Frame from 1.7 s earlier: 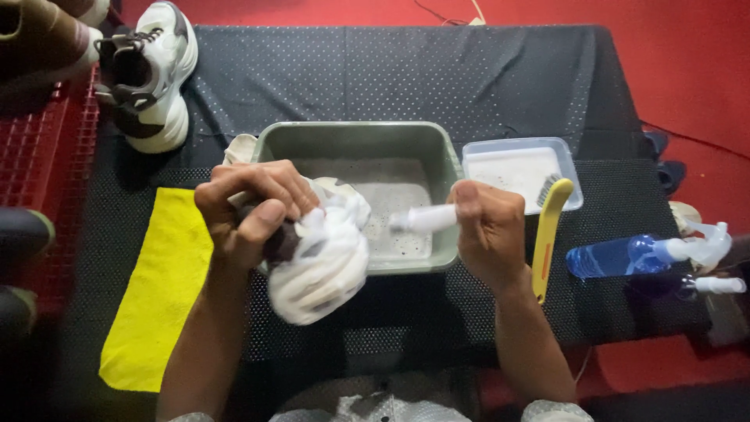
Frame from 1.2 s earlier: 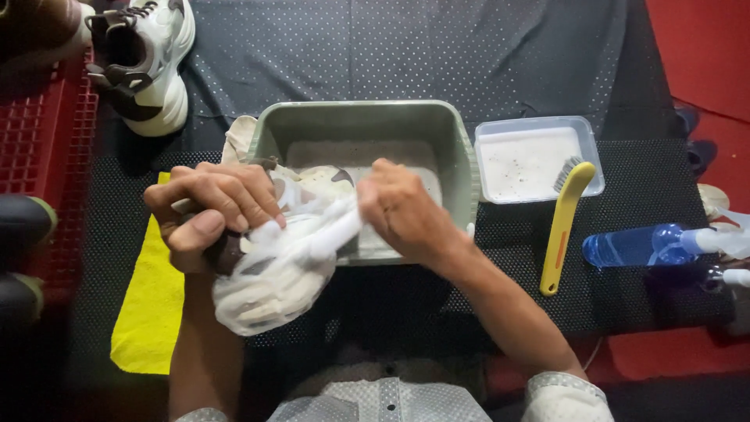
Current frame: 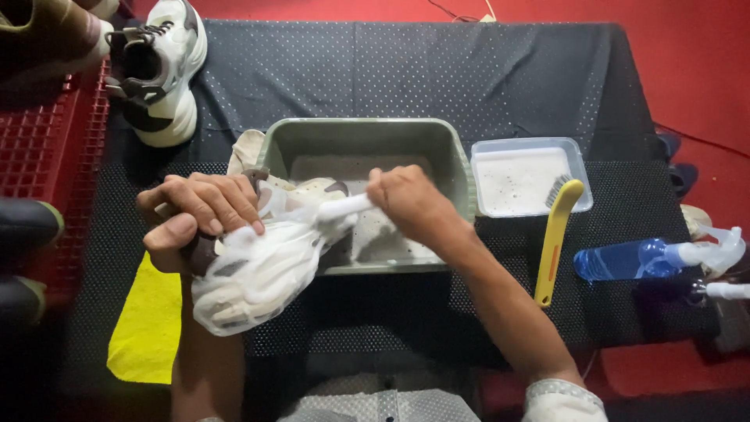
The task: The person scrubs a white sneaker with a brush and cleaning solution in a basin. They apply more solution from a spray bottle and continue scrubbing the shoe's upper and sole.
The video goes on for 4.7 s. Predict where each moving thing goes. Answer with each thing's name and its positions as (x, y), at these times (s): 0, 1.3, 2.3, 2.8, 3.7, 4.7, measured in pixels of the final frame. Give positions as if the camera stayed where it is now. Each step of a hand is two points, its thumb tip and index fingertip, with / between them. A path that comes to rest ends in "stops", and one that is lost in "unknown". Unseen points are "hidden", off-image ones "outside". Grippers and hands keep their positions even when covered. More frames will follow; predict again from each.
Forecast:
soapy white sneaker: (265, 251) (373, 152) (388, 146) (406, 170) (394, 160) (390, 172)
white brush: (355, 204) (571, 224) (546, 206) (535, 205) (526, 236) (525, 237)
left hand: (193, 232)/(216, 230) (367, 145)/(330, 117) (389, 163)/(347, 132) (409, 219)/(378, 161) (394, 150)/(343, 131) (390, 162)/(356, 127)
right hand: (369, 175)/(381, 213) (563, 244)/(567, 224) (543, 209)/(548, 208) (531, 215)/(538, 214) (507, 267)/(519, 271) (650, 270)/outside

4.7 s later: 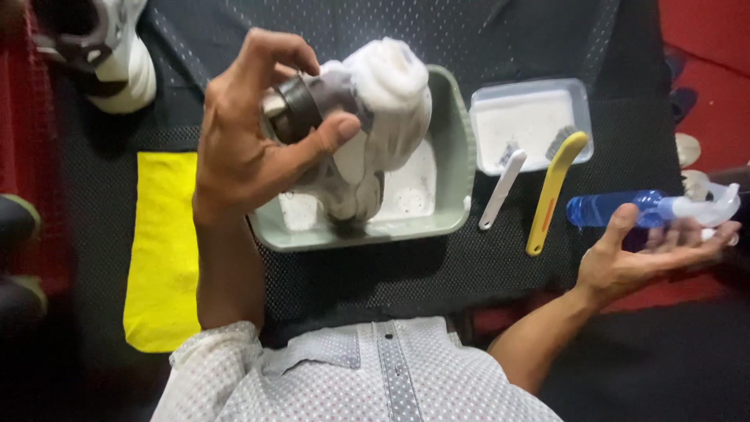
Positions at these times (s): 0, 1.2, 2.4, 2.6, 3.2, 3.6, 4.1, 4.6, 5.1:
soapy white sneaker: (357, 129) (368, 125) (356, 125) (352, 127) (366, 124) (377, 127) (383, 135) (389, 137) (388, 143)
white brush: (503, 188) (503, 188) (503, 188) (503, 188) (503, 188) (508, 191) (543, 167) (541, 166) (536, 167)
blue spray bottle: (642, 210) (431, 240) (659, 220) (637, 225) (643, 243) stops
left hand: (356, 118)/(310, 75) (368, 115)/(347, 64) (361, 126)/(326, 60) (346, 102)/(318, 58) (349, 81)/(334, 36) (361, 78)/(355, 42) (386, 103)/(357, 25) (413, 99)/(401, 66) (426, 119)/(401, 89)
right hand: (633, 205)/(729, 236) (392, 253)/(422, 199) (648, 190)/(745, 206) (626, 197)/(706, 213) (615, 261)/(645, 276) (480, 198)/(511, 191) (522, 185)/(543, 164) (526, 174)/(540, 159) (520, 173)/(535, 168)

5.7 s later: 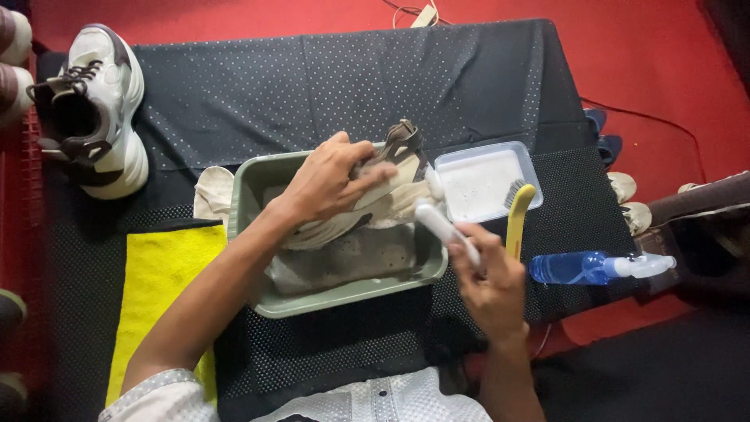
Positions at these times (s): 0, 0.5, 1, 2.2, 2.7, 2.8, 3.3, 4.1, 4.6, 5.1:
soapy white sneaker: (369, 197) (365, 202) (361, 205) (361, 207) (360, 208) (359, 209) (351, 212) stops
white brush: (449, 234) (444, 233) (444, 199) (425, 206) (398, 221) (410, 208) (407, 221) (439, 211) (405, 231) (453, 217)
left hand: (392, 173)/(366, 171) (396, 175)/(367, 179) (400, 176)/(372, 179) (398, 175)/(372, 183) (396, 176)/(369, 186) (394, 176)/(368, 185) (387, 177)/(365, 191) (391, 171)/(362, 194) stops
right hand: (452, 247)/(458, 231) (451, 228)/(459, 240) (474, 167)/(484, 181) (455, 177)/(467, 194) (418, 186)/(433, 200) (430, 180)/(444, 189) (435, 194)/(443, 211) (480, 182)/(482, 211) (437, 201)/(442, 231) (485, 197)/(491, 220)

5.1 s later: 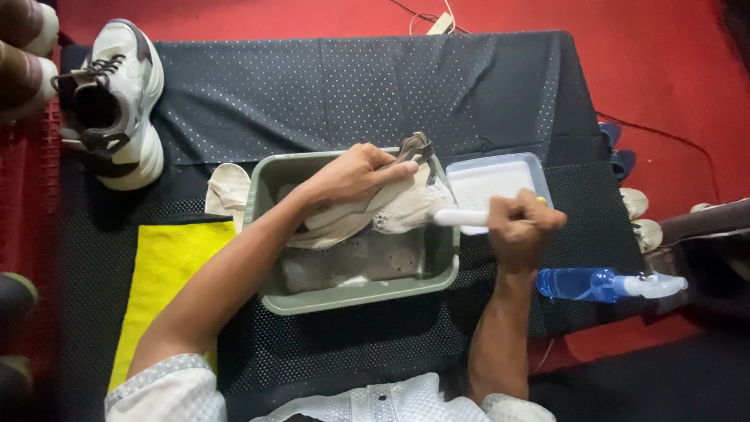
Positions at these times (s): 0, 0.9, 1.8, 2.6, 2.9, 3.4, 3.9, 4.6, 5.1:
white brush: (475, 218) (427, 221) (423, 212) (425, 218) (410, 232) (480, 223) (409, 229) (427, 216) (436, 211)
right hand: (503, 201)/(507, 224) (453, 192)/(465, 217) (458, 183)/(466, 212) (462, 189)/(471, 211) (437, 202)/(447, 229) (513, 204)/(516, 233) (436, 201)/(446, 227) (462, 191)/(470, 215) (476, 182)/(481, 214)

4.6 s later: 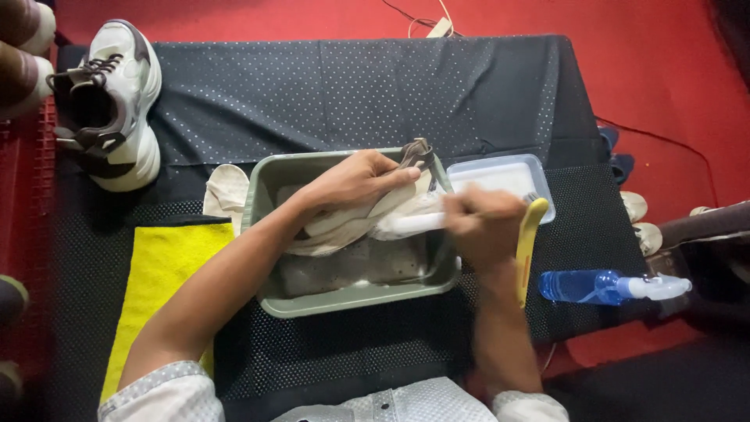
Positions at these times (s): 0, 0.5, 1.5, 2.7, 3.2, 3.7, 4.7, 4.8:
white brush: (425, 222) (434, 217) (431, 210) (453, 209) (423, 218) (441, 217) (443, 211) (453, 209)
right hand: (460, 197)/(468, 220) (474, 188)/(479, 219) (465, 182)/(472, 210) (489, 181)/(496, 210) (465, 191)/(450, 218) (478, 187)/(481, 216) (476, 182)/(488, 212) (487, 184)/(492, 214)

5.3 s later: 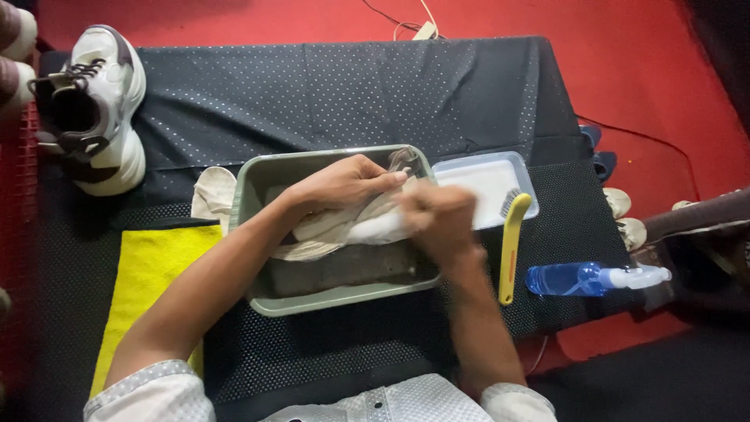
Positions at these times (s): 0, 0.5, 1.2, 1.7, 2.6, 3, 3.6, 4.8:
white brush: (389, 223) (452, 211) (435, 216) (403, 233) (407, 233) (389, 239) (437, 217) (413, 220)
right hand: (409, 191)/(422, 217) (477, 191)/(484, 218) (469, 186)/(468, 212) (438, 203)/(440, 225) (438, 208)/(442, 230) (411, 209)/(423, 236) (469, 190)/(473, 219) (442, 192)/(453, 217)

